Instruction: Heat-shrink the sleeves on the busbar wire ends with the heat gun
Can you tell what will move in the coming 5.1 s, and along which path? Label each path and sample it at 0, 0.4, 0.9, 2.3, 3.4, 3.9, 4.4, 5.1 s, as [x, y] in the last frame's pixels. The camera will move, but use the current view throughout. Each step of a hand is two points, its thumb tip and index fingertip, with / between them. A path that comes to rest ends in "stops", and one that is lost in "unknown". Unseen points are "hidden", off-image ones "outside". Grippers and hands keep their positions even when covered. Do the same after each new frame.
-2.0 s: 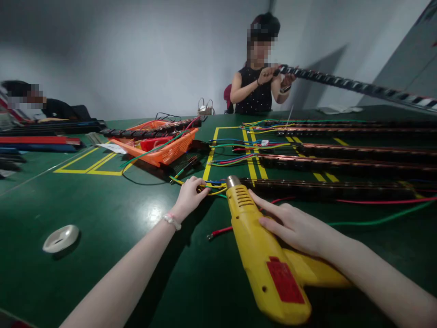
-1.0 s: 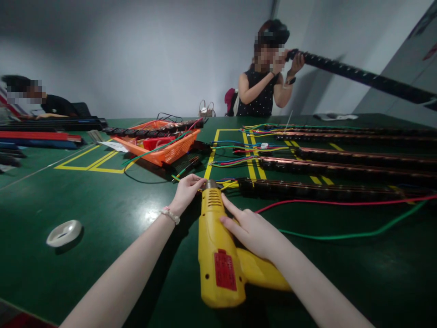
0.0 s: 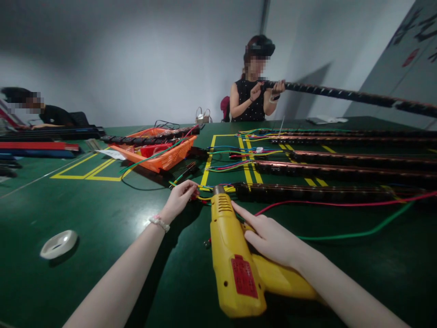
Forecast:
yellow heat gun: [238, 259] [256, 261] [257, 259] [208, 241] [213, 265] [213, 265] [207, 259] [214, 260]
bundle of colored busbar wire ends: [205, 192] [208, 190] [207, 192] [212, 186] stops
right hand: [246, 227]/[232, 200] [261, 229]/[249, 202] [258, 232]/[250, 201] [234, 238]/[212, 206] unknown

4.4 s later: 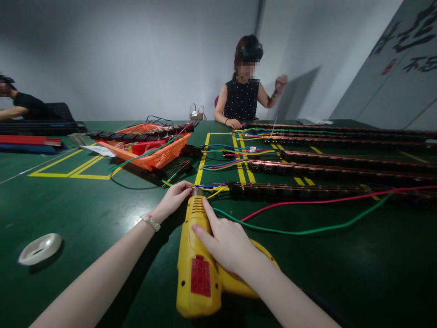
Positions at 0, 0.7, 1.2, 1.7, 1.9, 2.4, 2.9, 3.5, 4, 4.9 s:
yellow heat gun: [201, 257] [207, 258] [240, 255] [241, 252] [236, 254] [192, 250] [204, 253] [235, 256] [225, 255] [203, 255]
left hand: [194, 188]/[196, 188] [192, 185]/[194, 187] [192, 184]/[194, 187] [192, 183]/[194, 189] [192, 183]/[193, 191] [187, 180]/[193, 186] [194, 184]/[195, 188] stops
right hand: [195, 222]/[205, 197] [200, 225]/[208, 194] [237, 212]/[240, 196] [242, 207]/[243, 229] [237, 207]/[239, 232] [200, 206]/[205, 225] [212, 210]/[212, 229] [243, 227]/[239, 237] [236, 229]/[226, 227] [219, 232]/[208, 228]

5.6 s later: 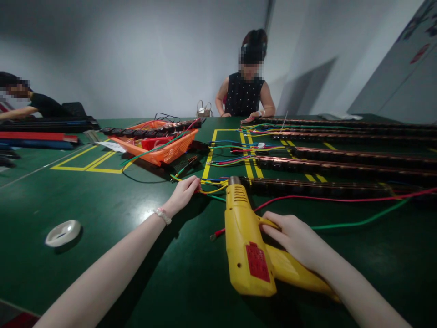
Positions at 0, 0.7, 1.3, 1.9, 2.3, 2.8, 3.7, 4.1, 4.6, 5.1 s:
yellow heat gun: [249, 241] [208, 252] [220, 252] [251, 246] [213, 253] [213, 254] [255, 249] [209, 257] [215, 255] [246, 244]
right hand: [262, 225]/[260, 231] [228, 231]/[231, 239] [236, 231]/[234, 234] [264, 230]/[265, 238] [232, 231]/[232, 238] [228, 233]/[230, 239] [265, 232]/[263, 238] [229, 235]/[227, 239] [231, 236]/[229, 238] [258, 230]/[255, 232]

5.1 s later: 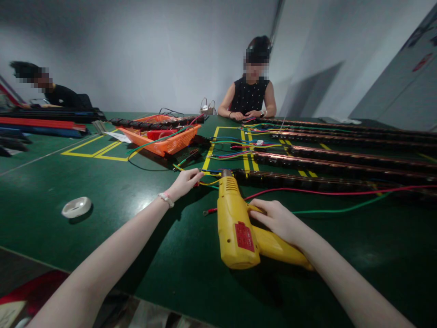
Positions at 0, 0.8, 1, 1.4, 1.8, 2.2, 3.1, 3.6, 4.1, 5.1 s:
yellow heat gun: [238, 224] [208, 226] [206, 226] [221, 227] [233, 221] [216, 227] [228, 227] [238, 226] [200, 232] [229, 228]
left hand: [204, 174]/[197, 182] [202, 172]/[196, 181] [201, 171]/[195, 180] [201, 172]/[198, 180] [202, 176]/[204, 175] [199, 177]/[203, 174] [197, 176]/[203, 175] [198, 176]/[202, 176] [199, 185]/[202, 179] [199, 178]/[203, 180]
right hand: [249, 211]/[247, 215] [225, 214]/[225, 218] [223, 215]/[223, 218] [236, 215]/[234, 216] [246, 214]/[243, 214] [232, 218]/[229, 217] [241, 219]/[241, 220] [250, 219]/[251, 222] [218, 221]/[220, 222] [243, 220]/[241, 222]

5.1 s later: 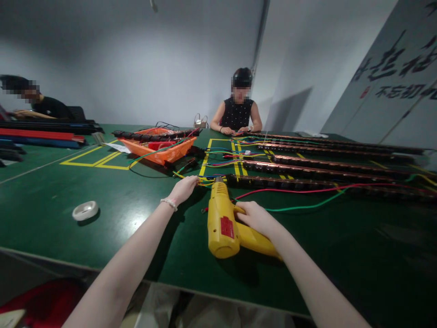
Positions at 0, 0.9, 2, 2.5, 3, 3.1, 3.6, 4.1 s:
yellow heat gun: [225, 221] [224, 225] [198, 225] [213, 226] [238, 227] [233, 229] [199, 230] [234, 226]
right hand: [236, 214]/[234, 216] [233, 216]/[233, 218] [213, 216]/[216, 217] [225, 218]/[223, 217] [246, 218]/[250, 222] [243, 219]/[245, 223] [215, 221]/[216, 223] [245, 219]/[246, 222]

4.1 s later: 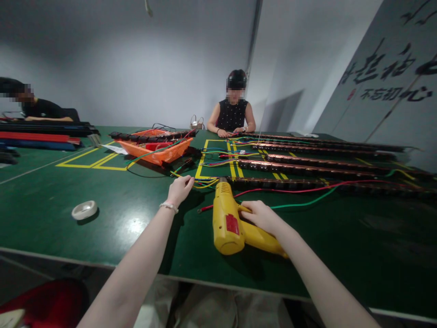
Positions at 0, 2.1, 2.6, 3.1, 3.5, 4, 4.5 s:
yellow heat gun: [229, 220] [237, 221] [237, 221] [237, 221] [233, 218] [195, 215] [209, 215]
left hand: [195, 179]/[191, 188] [197, 182]/[197, 183] [196, 182]/[198, 184] [196, 181]/[196, 181] [195, 176]/[195, 173] stops
right hand: [240, 213]/[241, 217] [262, 210]/[260, 209] unknown

